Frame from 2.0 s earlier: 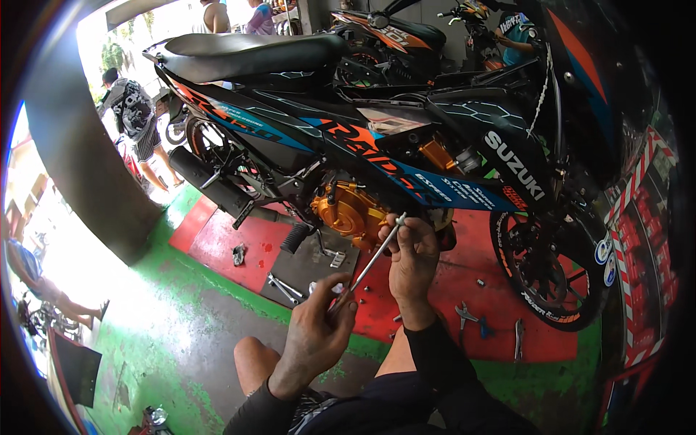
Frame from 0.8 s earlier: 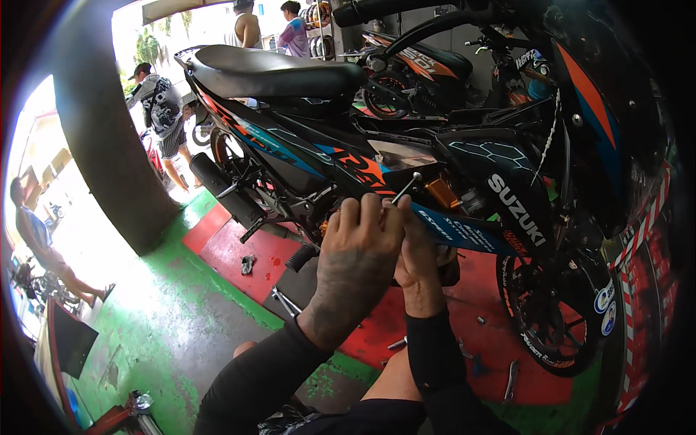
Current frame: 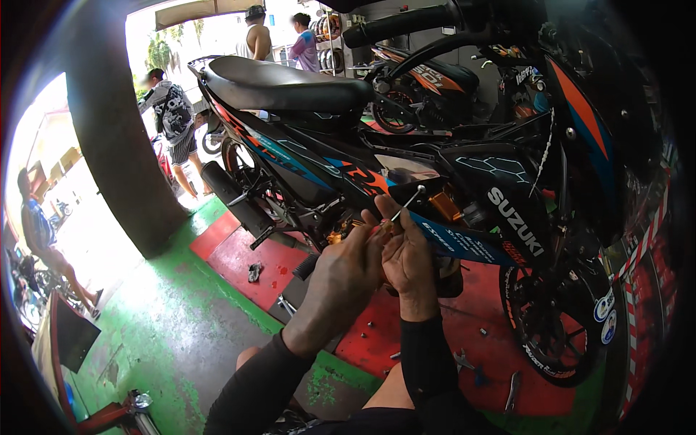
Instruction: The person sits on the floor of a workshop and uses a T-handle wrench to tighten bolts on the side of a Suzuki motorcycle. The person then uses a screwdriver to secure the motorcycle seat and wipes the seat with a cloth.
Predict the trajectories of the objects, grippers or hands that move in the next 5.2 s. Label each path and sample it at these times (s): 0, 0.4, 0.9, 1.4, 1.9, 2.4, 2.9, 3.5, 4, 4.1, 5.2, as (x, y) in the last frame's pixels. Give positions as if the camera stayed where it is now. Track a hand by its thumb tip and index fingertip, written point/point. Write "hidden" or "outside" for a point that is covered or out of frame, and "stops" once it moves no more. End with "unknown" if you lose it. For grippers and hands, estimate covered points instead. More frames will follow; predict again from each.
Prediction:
red-handled screwdriver: (386, 223) (390, 224) (384, 219) (385, 226) (388, 225) (395, 219) (331, 284) (271, 341) (337, 332) (343, 327) (344, 336)
small metal bolt: hidden hidden hidden hidden hidden hidden hidden (452, 329) hidden hidden (376, 281)
left hand: (383, 246)/(374, 232) (379, 258)/(378, 239) (384, 259)/(385, 239) (378, 257)/(380, 234) (386, 256)/(387, 232) (390, 239)/(382, 234) (397, 250)/(403, 218) (260, 353)/(267, 345) (331, 338)/(332, 336) (341, 335)/(341, 332) (344, 352)/(347, 346)
right hand: (410, 206)/(391, 201) (415, 203)/(391, 196) (414, 206)/(399, 207) (411, 203)/(392, 196) (409, 200)/(392, 200) (414, 200)/(395, 200) (418, 195)/(399, 191) (475, 324)/(462, 321) (391, 369)/(395, 364) (396, 373)/(400, 369) (378, 285)/(379, 279)

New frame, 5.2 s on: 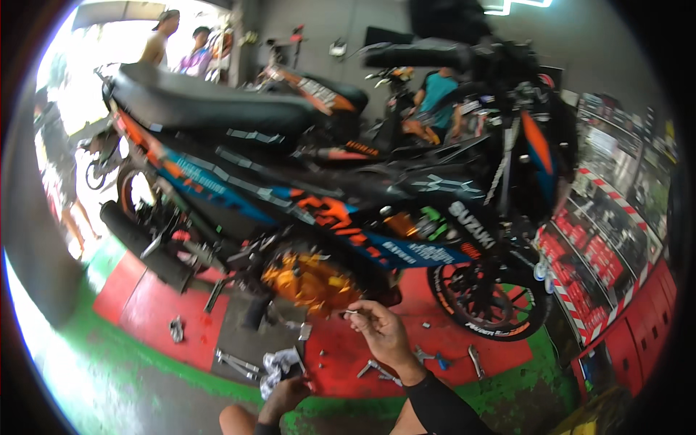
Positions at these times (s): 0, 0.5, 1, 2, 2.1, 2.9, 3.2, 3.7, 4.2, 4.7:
red-handled screwdriver: (304, 375) (312, 376) (307, 380) (301, 344) (301, 345) (301, 369) stops
small metal bolt: (350, 312) (372, 143) (366, 149) (353, 160) (349, 157) (356, 151) (346, 154) (305, 152) (310, 152) (315, 152)
left hand: (315, 390)/(313, 384) (318, 392)/(322, 385) (373, 383)/(369, 373) (318, 352)/(320, 347) (310, 346)/(313, 341) (274, 258)/(284, 239) (277, 142)/(304, 89) (289, 146)/(304, 99) stops
right hand: (354, 315)/(351, 309) (372, 152)/(378, 146) (344, 168)/(351, 161) (353, 165)/(358, 160) (349, 163)/(354, 157) (350, 166)/(356, 161) (351, 162)/(355, 156) (308, 152)/(311, 146) stops

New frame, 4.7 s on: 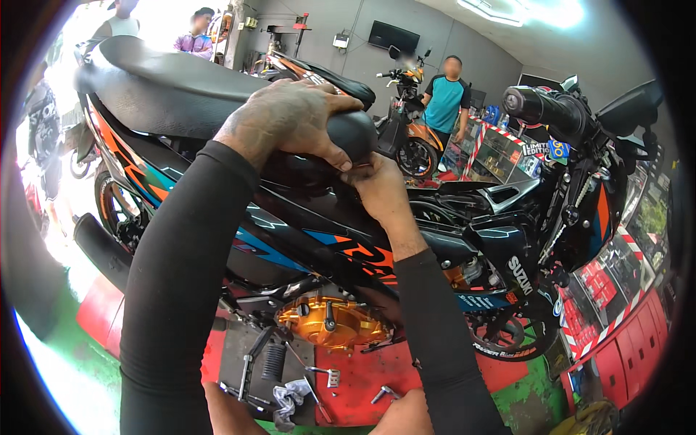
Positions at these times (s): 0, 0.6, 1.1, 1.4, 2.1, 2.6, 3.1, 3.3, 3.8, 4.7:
small metal bolt: (356, 172) hidden hidden hidden (343, 174) (339, 173) (342, 168) (342, 169) (338, 174) hidden

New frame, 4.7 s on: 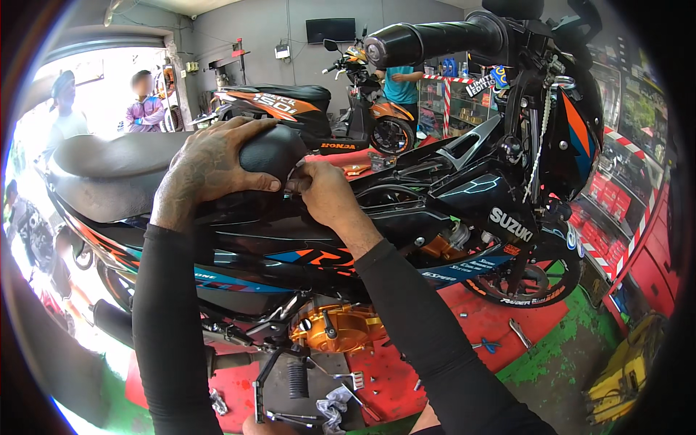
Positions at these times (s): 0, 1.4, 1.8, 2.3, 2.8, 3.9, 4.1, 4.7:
left hand: (276, 193)/(268, 120) (275, 193)/(267, 122) (274, 188)/(270, 122) (278, 190)/(269, 124) (276, 188)/(268, 125) (270, 144)/(264, 127) (271, 143)/(268, 125) (265, 149)/(267, 132)
right hand: (303, 182)/(299, 179) (292, 186)/(293, 183) (292, 183)/(294, 182) (295, 185)/(301, 185) (297, 185)/(299, 181) (299, 231)/(298, 225) (298, 230)/(299, 219) (295, 227)/(296, 218)

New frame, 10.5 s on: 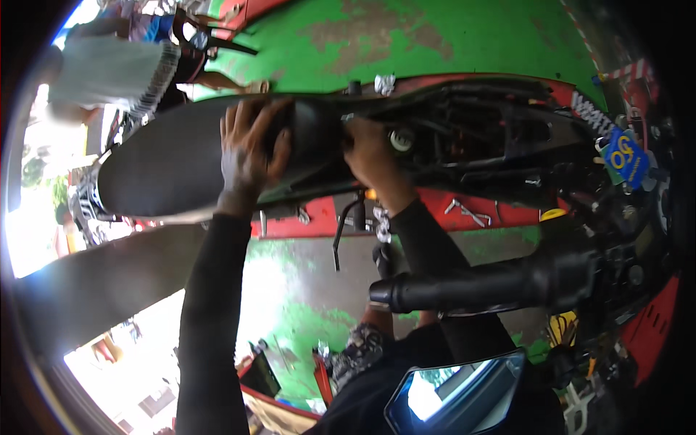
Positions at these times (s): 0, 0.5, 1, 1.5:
left hand: (288, 132)/(288, 99) (295, 124)/(294, 97) (265, 112)/(268, 95) (386, 259)/(387, 255)
right hand: (342, 140)/(340, 130) (349, 153)/(352, 138) (461, 380)/(461, 379) (444, 384)/(441, 382)

